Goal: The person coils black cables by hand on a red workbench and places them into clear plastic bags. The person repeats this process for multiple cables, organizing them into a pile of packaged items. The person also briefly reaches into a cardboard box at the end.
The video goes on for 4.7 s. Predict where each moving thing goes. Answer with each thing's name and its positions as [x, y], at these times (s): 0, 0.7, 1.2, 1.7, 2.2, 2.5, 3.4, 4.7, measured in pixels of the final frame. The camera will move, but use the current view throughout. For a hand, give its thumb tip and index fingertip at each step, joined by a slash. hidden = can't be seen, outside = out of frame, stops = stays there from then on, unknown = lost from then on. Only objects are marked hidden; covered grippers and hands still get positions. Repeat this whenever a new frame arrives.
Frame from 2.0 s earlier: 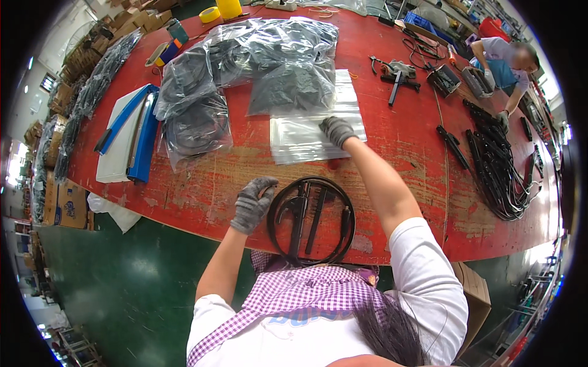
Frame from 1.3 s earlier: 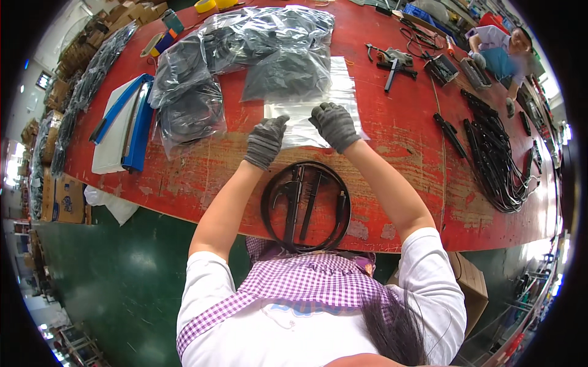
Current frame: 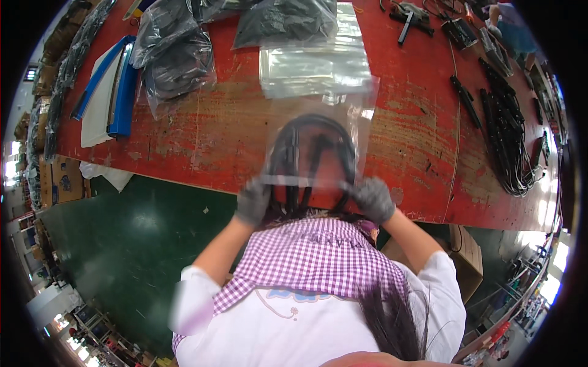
black cable with electrode holder: [311, 167] [281, 171] [183, 11] [168, 11] stops
clear plastic bag: [318, 138] [286, 150] [186, 10] [168, 11] stops
black chipping hammer brush: [312, 172] [317, 190] hidden hidden hidden hidden hidden hidden
black cable with electrode holder: [467, 103] [467, 103] [467, 103] [467, 105] [434, 130] [365, 155] [317, 151] [336, 131]
left hand: [271, 184]/[268, 177] [162, 114]/[172, 102] [151, 64]/[150, 55] [286, 148]/[285, 139] [323, 124]/[325, 119] [389, 155]/[385, 151] [256, 104]/[267, 120] [363, 193]/[347, 176]
right hand: [353, 195]/[338, 184] [378, 84]/[355, 66] [275, 42]/[276, 36] [465, 115]/[477, 111] [427, 133]/[429, 135] [339, 168]/[330, 152] [347, 109]/[359, 104] [398, 120]/[361, 117]

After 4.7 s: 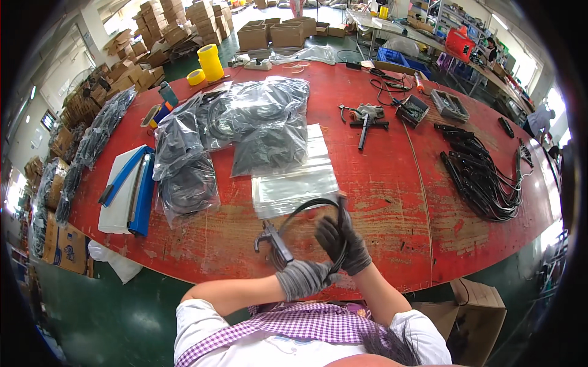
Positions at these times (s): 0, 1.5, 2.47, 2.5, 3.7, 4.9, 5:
black cable with electrode holder: [305, 239] [295, 264] [294, 261] [294, 261] [296, 263] stops
black chipping hammer brush: [363, 133] [363, 133] [307, 261] [306, 262] [294, 268] stops
left hand: [336, 279]/[323, 270] [284, 268]/[273, 245] [284, 268]/[272, 245] [284, 267]/[272, 244] [276, 242]/[275, 235] [264, 183]/[265, 185] [261, 192]/[259, 193]
right hand: [353, 219]/[325, 223] [344, 185]/[350, 178] [319, 275]/[309, 283] [318, 276]/[308, 282] [293, 195]/[296, 187] [297, 163]/[304, 167] [299, 158]/[305, 163]

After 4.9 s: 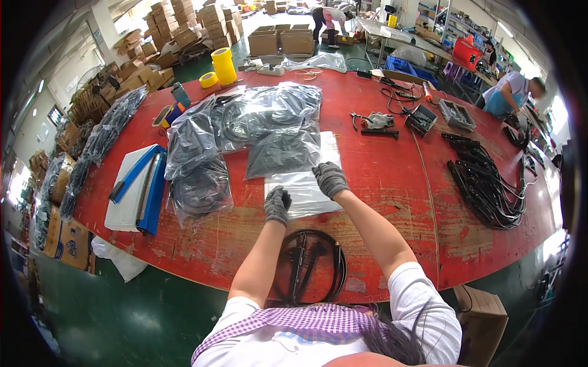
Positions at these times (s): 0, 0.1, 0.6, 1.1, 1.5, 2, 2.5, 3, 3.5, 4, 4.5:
black cable with electrode holder: [310, 267] [310, 267] [310, 267] [310, 267] [310, 267] [286, 274] [260, 241] [199, 136] stops
black chipping hammer brush: [309, 269] [309, 269] [309, 269] [309, 269] [309, 269] [288, 273] [278, 261] hidden hidden hidden hidden
clear plastic bag: [303, 191] [301, 185] [301, 175] [312, 186] [321, 226] [288, 265] [256, 232] [199, 136] stops
black cable with electrode holder: hidden hidden hidden hidden hidden hidden hidden [462, 183] [462, 183] [459, 182] [388, 236]
left hand: [280, 186]/[281, 188] [276, 195]/[274, 196] [290, 184]/[286, 180] [277, 205]/[278, 201] [277, 248]/[283, 237] [268, 312]/[270, 306] [187, 203]/[193, 195] [219, 208]/[219, 202] [305, 259]/[292, 259] [279, 257]/[272, 259] [326, 226]/[319, 230]
right hand: [313, 168]/[320, 172] [316, 163]/[321, 168] [306, 169]/[312, 166] [347, 199]/[346, 198] [349, 268]/[344, 257] [337, 293]/[323, 287] [306, 177]/[297, 174] [298, 183]/[298, 181] [443, 193]/[446, 192] [453, 193]/[462, 189] [377, 241]/[377, 237]

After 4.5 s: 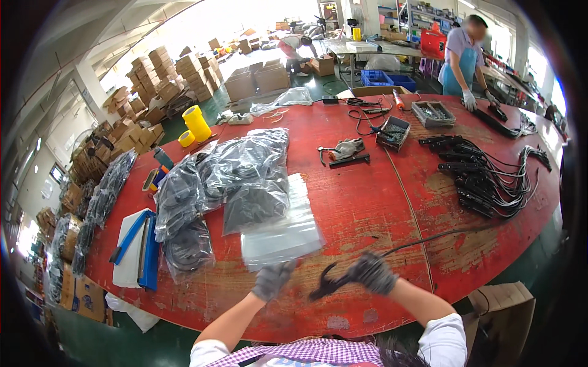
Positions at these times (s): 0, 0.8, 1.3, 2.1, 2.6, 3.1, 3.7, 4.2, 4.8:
black cable with electrode holder: [354, 275] [233, 255] [241, 305] [250, 318] [247, 304] [279, 304] [283, 306] stops
left hand: [295, 271]/[291, 275] [159, 258]/[165, 271] [195, 271]/[197, 288] [249, 291]/[263, 292] [240, 272]/[245, 298] [300, 343]/[291, 335] [296, 309]/[285, 288] [280, 316]/[267, 296] [278, 318]/[264, 300]
right hand: [356, 275]/[355, 272] [374, 277]/[380, 275] [319, 265]/[328, 261] [265, 286]/[274, 276] [285, 266]/[302, 262] [315, 279]/[316, 276] [309, 289]/[305, 275] [313, 261]/[316, 248] [335, 164]/[344, 161]

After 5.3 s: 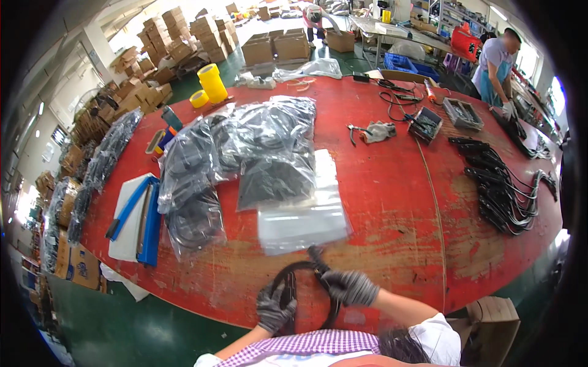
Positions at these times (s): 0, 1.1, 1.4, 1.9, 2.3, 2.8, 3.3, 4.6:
black chipping hammer brush: [323, 271] [301, 310] stops
left hand: [293, 303]/[282, 283] [294, 296]/[283, 280] [267, 296]/[261, 287] [254, 290]/[251, 284] [285, 256]/[291, 253] [281, 233]/[282, 240] [277, 248]/[278, 250] [270, 256]/[268, 242]
right hand: [331, 285]/[326, 275] [311, 238]/[315, 235] [300, 227]/[303, 220] [301, 228]/[303, 222] [282, 200]/[288, 198] [303, 243]/[308, 230] [311, 251]/[306, 237] [343, 249]/[335, 234]

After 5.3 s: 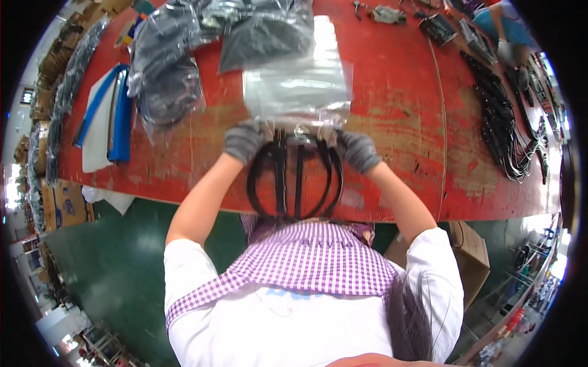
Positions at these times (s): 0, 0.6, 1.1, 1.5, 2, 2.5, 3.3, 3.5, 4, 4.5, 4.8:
black cable with electrode holder: [295, 178] [295, 178] [295, 178] [294, 179] [288, 194] outside [213, 3] stops
clear plastic bag: [300, 99] [298, 90] [308, 158] [296, 171] [304, 177] outside [213, 3] stops
left hand: [269, 128]/[260, 129] [252, 110]/[254, 98] [250, 176]/[252, 170] [266, 218]/[265, 211] [173, 197]/[177, 182] [123, 28]/[125, 25] [201, 147]/[201, 137] [224, 158]/[225, 150] [317, 182]/[316, 178] [280, 209]/[284, 191] [277, 207]/[277, 189]
right hand: [334, 143]/[334, 133] [343, 119]/[336, 102] [336, 209]/[323, 194] [345, 221]/[325, 211] [413, 157]/[389, 134] outside [256, 332]/[245, 316] outside outside [381, 186]/[384, 177] [378, 177]/[382, 169]

